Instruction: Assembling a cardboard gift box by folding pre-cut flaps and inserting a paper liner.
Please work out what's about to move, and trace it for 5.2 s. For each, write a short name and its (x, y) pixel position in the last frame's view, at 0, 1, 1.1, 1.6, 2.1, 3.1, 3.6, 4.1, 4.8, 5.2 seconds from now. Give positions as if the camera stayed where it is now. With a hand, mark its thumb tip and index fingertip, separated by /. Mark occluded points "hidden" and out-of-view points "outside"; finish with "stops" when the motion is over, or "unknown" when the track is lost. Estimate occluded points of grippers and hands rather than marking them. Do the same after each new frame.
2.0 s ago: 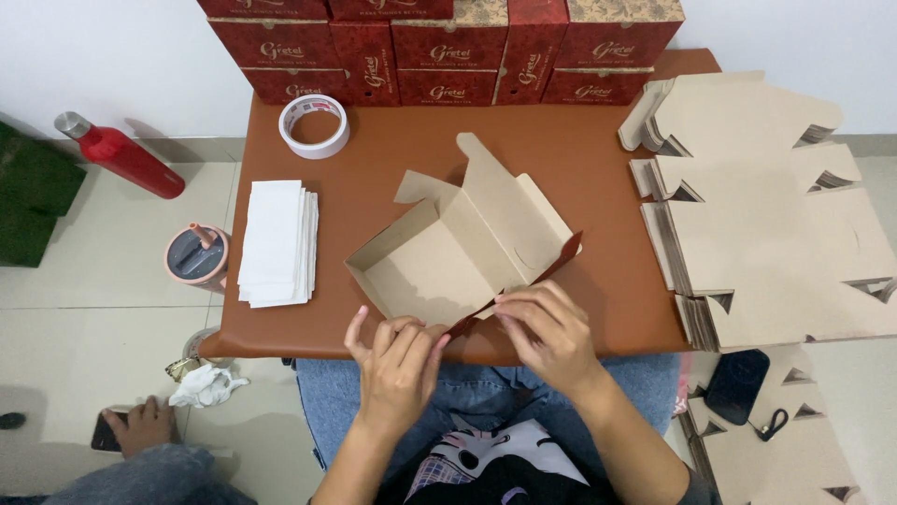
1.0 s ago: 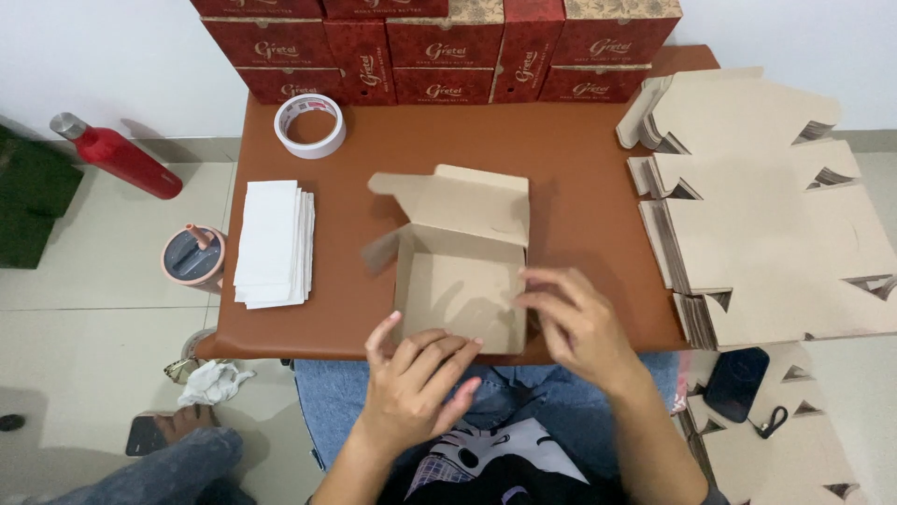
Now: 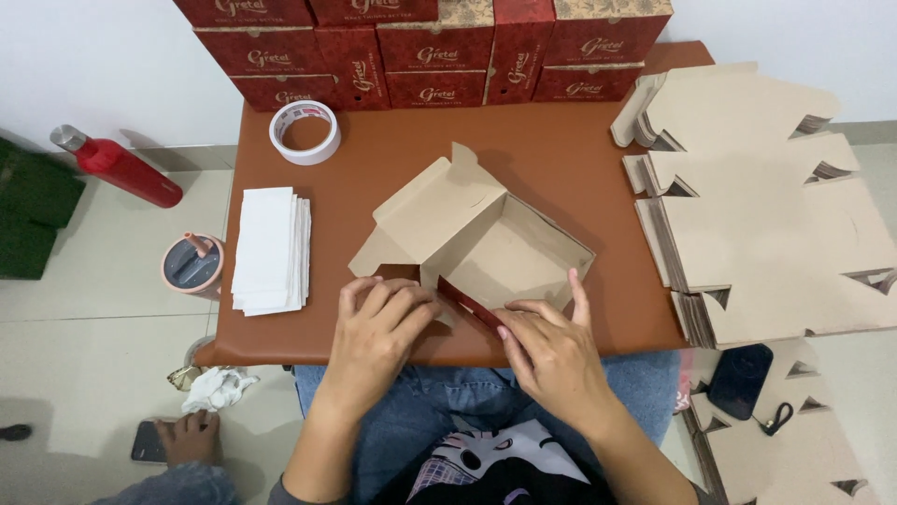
red and tan cardboard gift box: (491, 255) (488, 256) (489, 254) (484, 258) (472, 242) (472, 242) (472, 242) (472, 242) (472, 242) (482, 242)
white paper liner: (264, 248) (264, 248) (264, 248) (264, 248) (264, 248) (238, 252) (355, 262) (483, 257) (481, 259) (500, 278)
left hand: (431, 321)/(438, 305) (471, 330)/(488, 297) (467, 334)/(482, 299) (415, 301)/(450, 247) (406, 309)/(418, 262) (246, 281)/(220, 246) (316, 266)/(320, 261) (439, 248)/(453, 240) (435, 267)/(442, 263) (332, 193)/(332, 201)
right hand: (505, 330)/(494, 314) (501, 336)/(490, 320) (483, 358)/(482, 317) (540, 331)/(542, 289) (548, 304)/(552, 277) (257, 265)/(248, 257) (438, 253)/(443, 230) (530, 259)/(523, 265) (515, 252)/(521, 249) (504, 156)/(525, 125)

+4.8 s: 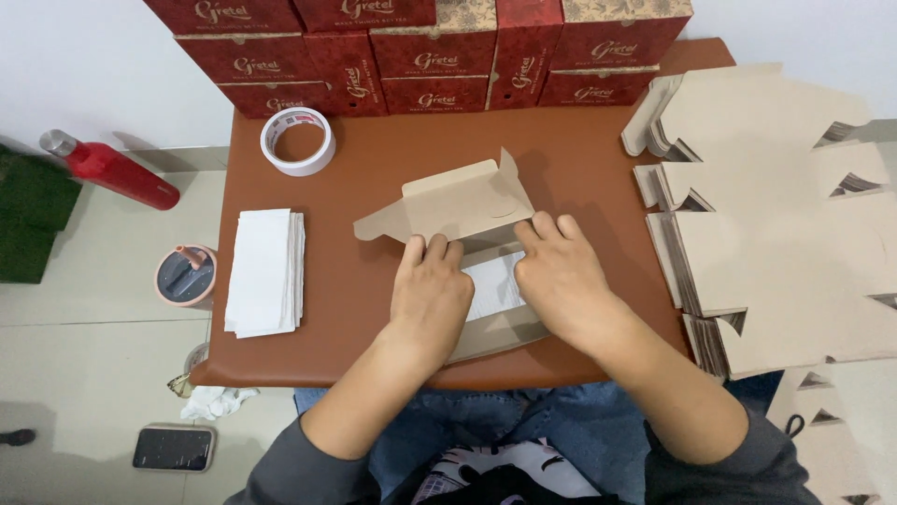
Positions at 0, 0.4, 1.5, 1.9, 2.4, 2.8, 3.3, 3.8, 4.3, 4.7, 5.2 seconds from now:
red and tan cardboard gift box: (479, 264) (491, 275) (519, 315) (507, 308) (521, 309) (513, 305) (509, 305) (515, 308) (521, 308) (531, 305) (511, 291)
white paper liner: (489, 285) (511, 314) stops
left hand: (440, 290)/(447, 285) (329, 217)/(330, 221) (438, 336)/(426, 322) (417, 324)/(402, 298) (440, 336)/(431, 305) (431, 337)/(430, 335) (443, 338)/(437, 342) (450, 348)/(446, 343) (459, 354)/(469, 333) (480, 335)/(488, 282) (471, 343)/(468, 337)
right hand: (526, 273)/(532, 270) (515, 176)/(538, 140) (593, 304)/(596, 272) (600, 279)/(594, 261) (579, 302)/(584, 289) (578, 300)/(567, 282) (583, 303)/(566, 292) (579, 340)/(600, 325) (498, 357)/(493, 341) (478, 369)/(504, 325) (494, 344)/(497, 335)

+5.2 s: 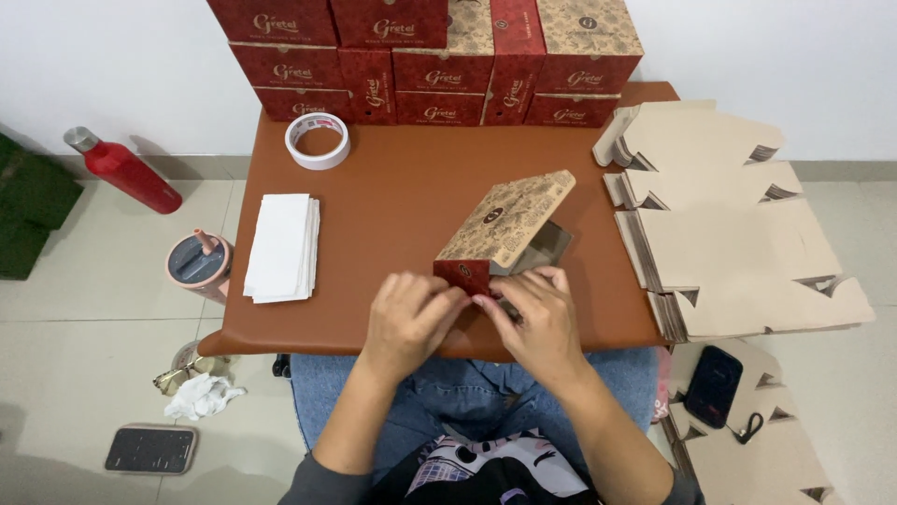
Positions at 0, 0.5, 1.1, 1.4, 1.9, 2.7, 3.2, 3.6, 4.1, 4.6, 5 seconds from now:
red and tan cardboard gift box: (500, 241) (492, 235) (473, 229) (472, 227) (470, 230) (473, 228) (476, 238) (479, 242) (478, 245) (478, 246) (492, 195)
left hand: (464, 299)/(462, 291) (462, 285)/(445, 277) (410, 232)/(402, 234) (419, 241)/(411, 239) (405, 237)/(405, 219) (412, 258)/(387, 186) (434, 291)/(438, 239) (456, 298)/(452, 262) (444, 294)/(449, 270) (435, 303)/(452, 274) (451, 253)/(452, 210)
right hand: (484, 300)/(486, 291) (550, 233)/(566, 188) (536, 220)/(518, 170) (525, 226)/(510, 178) (526, 228)/(504, 182) (524, 249)/(501, 185) (520, 285)/(515, 230) (526, 274)/(518, 241) (538, 279)/(520, 258) (544, 288)/(525, 258) (545, 250)/(543, 210)

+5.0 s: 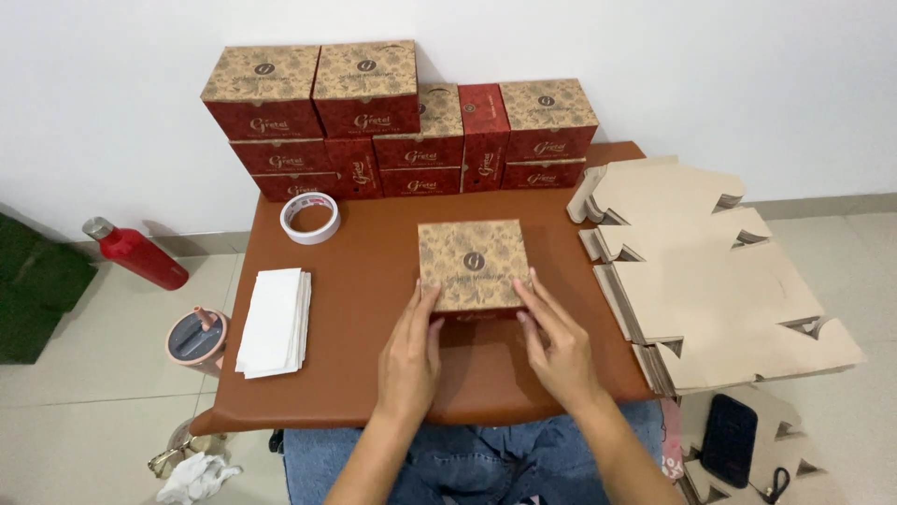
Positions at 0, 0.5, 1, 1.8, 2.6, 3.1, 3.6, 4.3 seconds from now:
red and tan cardboard gift box: (472, 268) (475, 84) (464, 71) (467, 88) stops
flat die-cut cardboard box blank: (701, 274) (701, 274) (701, 274) (701, 274) (701, 274) (701, 274) (708, 279) (719, 269)
left hand: (435, 326)/(432, 286) (441, 121)/(437, 84) (427, 106)/(428, 73) (462, 331)/(442, 288) (464, 347)/(447, 306) (654, 376)/(667, 322) (648, 405)/(687, 353) (646, 420)/(680, 360)
right hand: (525, 317)/(518, 281) (521, 119)/(515, 78) (512, 98)/(502, 60) (488, 330)/(495, 291) (486, 346)/(496, 303) (668, 392)/(681, 352) (704, 376)/(695, 369) (773, 349)/(786, 361)

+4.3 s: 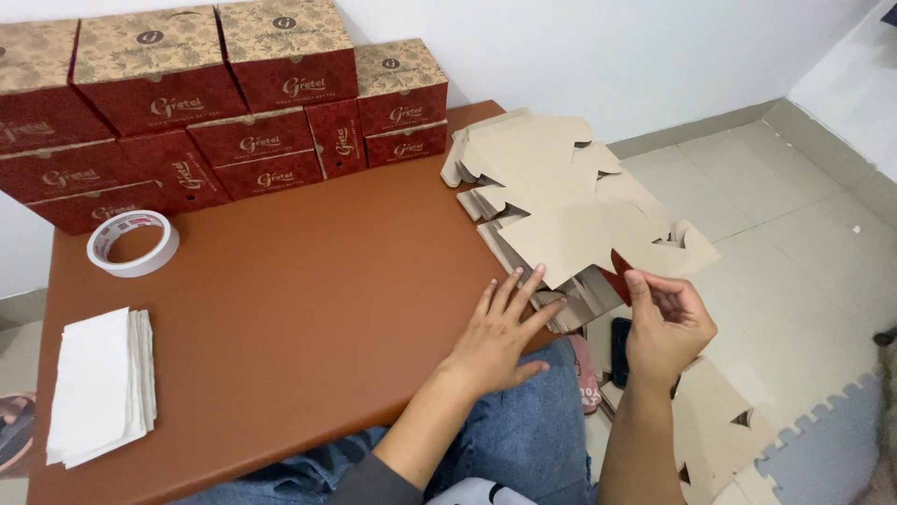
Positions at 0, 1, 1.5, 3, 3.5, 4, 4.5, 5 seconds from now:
flat die-cut cardboard box blank: (582, 208) (356, 330) (362, 305) (365, 340) (361, 319) (367, 318) (365, 317) (351, 283)
left hand: (544, 368)/(561, 302) (278, 495)/(273, 430) (278, 429)/(272, 420) (258, 477)/(282, 446) (252, 368)/(232, 373) (262, 371)/(239, 340) (290, 365)/(233, 308) (219, 343)/(243, 313)
right hand: (632, 270)/(644, 278) outside/(220, 483) (426, 370)/(426, 350) (496, 389)/(466, 378) (425, 319)/(435, 268) (270, 417)/(268, 349) (405, 312)/(411, 248) (427, 270)/(404, 260)

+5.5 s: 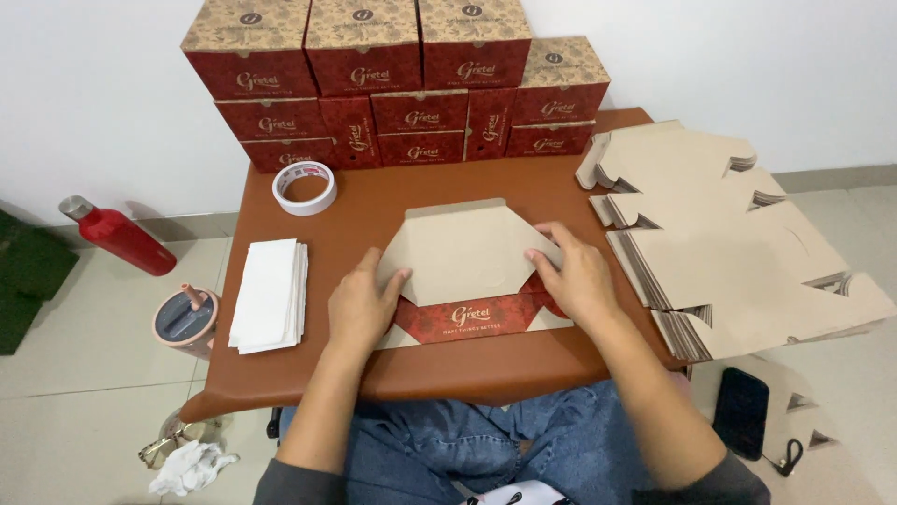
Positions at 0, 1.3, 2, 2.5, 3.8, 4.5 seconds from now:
flat die-cut cardboard box blank: (465, 274) (462, 276) (463, 284) (469, 279) (434, 271) (460, 280)
left hand: (406, 277)/(385, 262) (420, 270)/(426, 226) (418, 274)/(418, 245) (417, 273)/(403, 241) (325, 297)/(279, 265) (365, 344)/(303, 297)
right hand: (533, 259)/(535, 233) (510, 238)/(495, 222) (518, 264)/(491, 236) (533, 268)/(545, 237) (577, 304)/(561, 306) (450, 382)/(438, 333)

